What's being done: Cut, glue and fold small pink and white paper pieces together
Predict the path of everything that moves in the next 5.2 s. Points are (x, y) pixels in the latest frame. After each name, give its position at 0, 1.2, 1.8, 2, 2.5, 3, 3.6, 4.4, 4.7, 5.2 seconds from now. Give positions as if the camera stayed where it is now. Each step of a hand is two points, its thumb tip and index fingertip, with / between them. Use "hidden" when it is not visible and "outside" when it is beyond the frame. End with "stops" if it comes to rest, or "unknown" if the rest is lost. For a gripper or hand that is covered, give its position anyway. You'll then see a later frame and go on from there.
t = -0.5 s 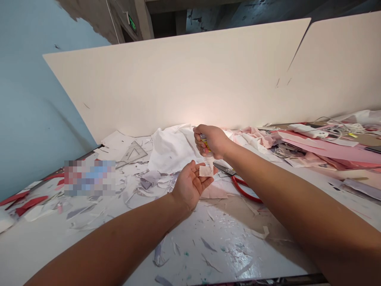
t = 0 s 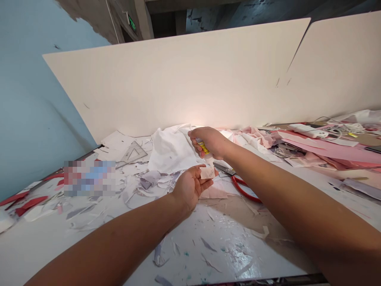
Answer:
small glue bottle with yellow label: (203, 147) (207, 140) (246, 89) (245, 132) (242, 156) stops
small pale pink paper square: (207, 172) (207, 169) (208, 170) (207, 169) (208, 170) (210, 171) (222, 184) (223, 184) (220, 189) (217, 191)
left hand: (202, 169)/(205, 166) (200, 167)/(206, 165) (201, 167)/(204, 165) (202, 168)/(205, 165) (203, 168)/(206, 166) (203, 168)/(207, 167) (213, 174)/(223, 175) (196, 164)/(197, 161) (200, 171)/(200, 165) (201, 174)/(203, 168)
right hand: (189, 135)/(198, 142) (198, 135)/(202, 131) (240, 95)/(254, 93) (238, 137)/(246, 135) (236, 165)/(243, 159) (242, 150)/(252, 134) (234, 180)/(225, 180) (229, 179)/(229, 184) (224, 181)/(223, 188) (221, 184)/(220, 190)

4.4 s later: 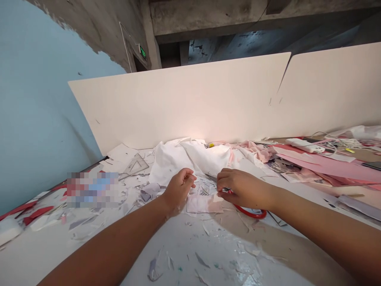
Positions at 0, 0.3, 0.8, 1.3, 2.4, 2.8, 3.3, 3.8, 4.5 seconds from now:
small pale pink paper square: (218, 198) (215, 203) (212, 205) (212, 206) (211, 203) (216, 206) (216, 201) stops
left hand: (193, 177)/(194, 175) (196, 184)/(198, 179) (198, 187)/(200, 181) (198, 187)/(200, 182) (202, 196)/(207, 194) (207, 202)/(210, 205) (205, 193)/(207, 190) unknown
right hand: (222, 192)/(223, 197) (218, 195)/(218, 202) (216, 197)/(215, 204) (213, 200)/(215, 205) (212, 196)/(214, 198) (223, 203)/(219, 205) (223, 205)/(222, 210) (224, 207)/(222, 210) (232, 217)/(218, 210)

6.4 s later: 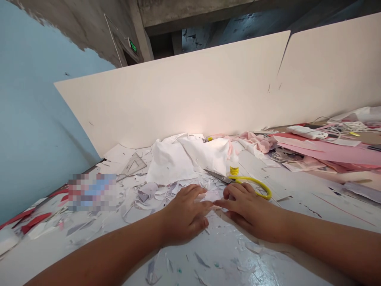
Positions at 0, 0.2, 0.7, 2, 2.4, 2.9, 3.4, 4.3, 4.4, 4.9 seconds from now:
left hand: (208, 222)/(214, 207) (209, 224)/(215, 210) (210, 223)/(213, 210) (207, 222)/(213, 203) (212, 233)/(216, 200) (212, 236)/(215, 197) (211, 232)/(213, 199) (209, 227)/(210, 194) (209, 225)/(208, 193) (207, 206)/(203, 187)
right hand: (233, 211)/(214, 208) (232, 212)/(214, 210) (233, 212)/(218, 210) (235, 210)/(222, 200) (240, 215)/(223, 205) (238, 216)/(221, 205) (233, 215)/(220, 204) stops

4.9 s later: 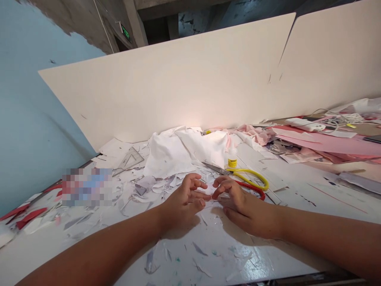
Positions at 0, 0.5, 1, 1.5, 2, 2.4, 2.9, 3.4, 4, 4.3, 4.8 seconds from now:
scissors with red and yellow handles: (236, 175) (236, 175) (236, 175) (236, 175) (236, 175) (236, 175) (230, 176) (206, 160) (185, 171) stops
left hand: (205, 198)/(201, 179) (202, 197)/(199, 182) (194, 192)/(197, 181) (189, 193)/(192, 187) (189, 192)/(192, 187) (185, 191)/(189, 187) (185, 188)/(188, 186) (183, 188)/(186, 188) (182, 185)/(183, 184) stops
right hand: (231, 209)/(219, 198) (234, 202)/(225, 187) (232, 198)/(224, 183) (224, 209)/(205, 199) (223, 210)/(203, 201) (233, 179)/(231, 179) (237, 181)/(249, 183) (212, 175)/(209, 173) (195, 186)/(188, 182) (195, 183)/(189, 181) (195, 186)/(192, 184)

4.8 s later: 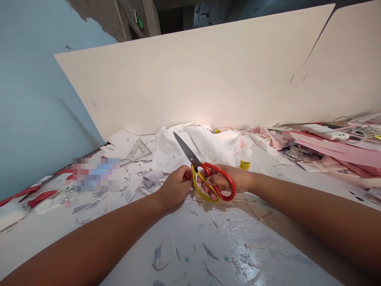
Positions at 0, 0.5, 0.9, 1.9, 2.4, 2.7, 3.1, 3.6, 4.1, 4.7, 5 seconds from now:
scissors with red and yellow handles: (203, 169) (204, 171) (205, 173) (230, 173) (230, 172) (235, 174) stops
right hand: (210, 186)/(206, 184) (208, 185)/(207, 188) (207, 182)/(202, 185) (236, 180)/(246, 184) (238, 176)/(235, 175) (226, 203)/(209, 202) (226, 208)/(209, 203) (227, 206)/(210, 202) (225, 200)/(212, 196) (231, 189)/(227, 193) (230, 193)/(228, 198)

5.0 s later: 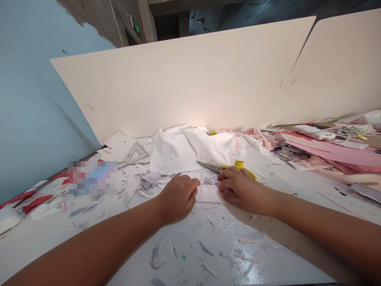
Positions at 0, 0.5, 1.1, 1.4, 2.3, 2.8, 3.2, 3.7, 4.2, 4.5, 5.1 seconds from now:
small glue bottle with yellow label: (239, 159) (239, 159) (239, 159) (239, 159) (239, 150) (233, 150) (229, 148) (225, 147) (222, 143) (222, 140) (221, 138)
left hand: (193, 192)/(198, 191) (193, 191)/(199, 191) (197, 194)/(204, 196) (196, 194)/(205, 192) (195, 196)/(202, 201) (195, 196)/(205, 199) (195, 196)/(207, 195) stops
right hand: (224, 192)/(223, 197) (218, 192)/(205, 192) (225, 186)/(211, 186) (245, 153)/(256, 138) (235, 156)/(236, 145) (236, 143)/(235, 140) (233, 142)/(234, 138) (225, 140)/(232, 136) (220, 134)/(230, 133) (221, 134)/(229, 131) (221, 135)/(225, 130)

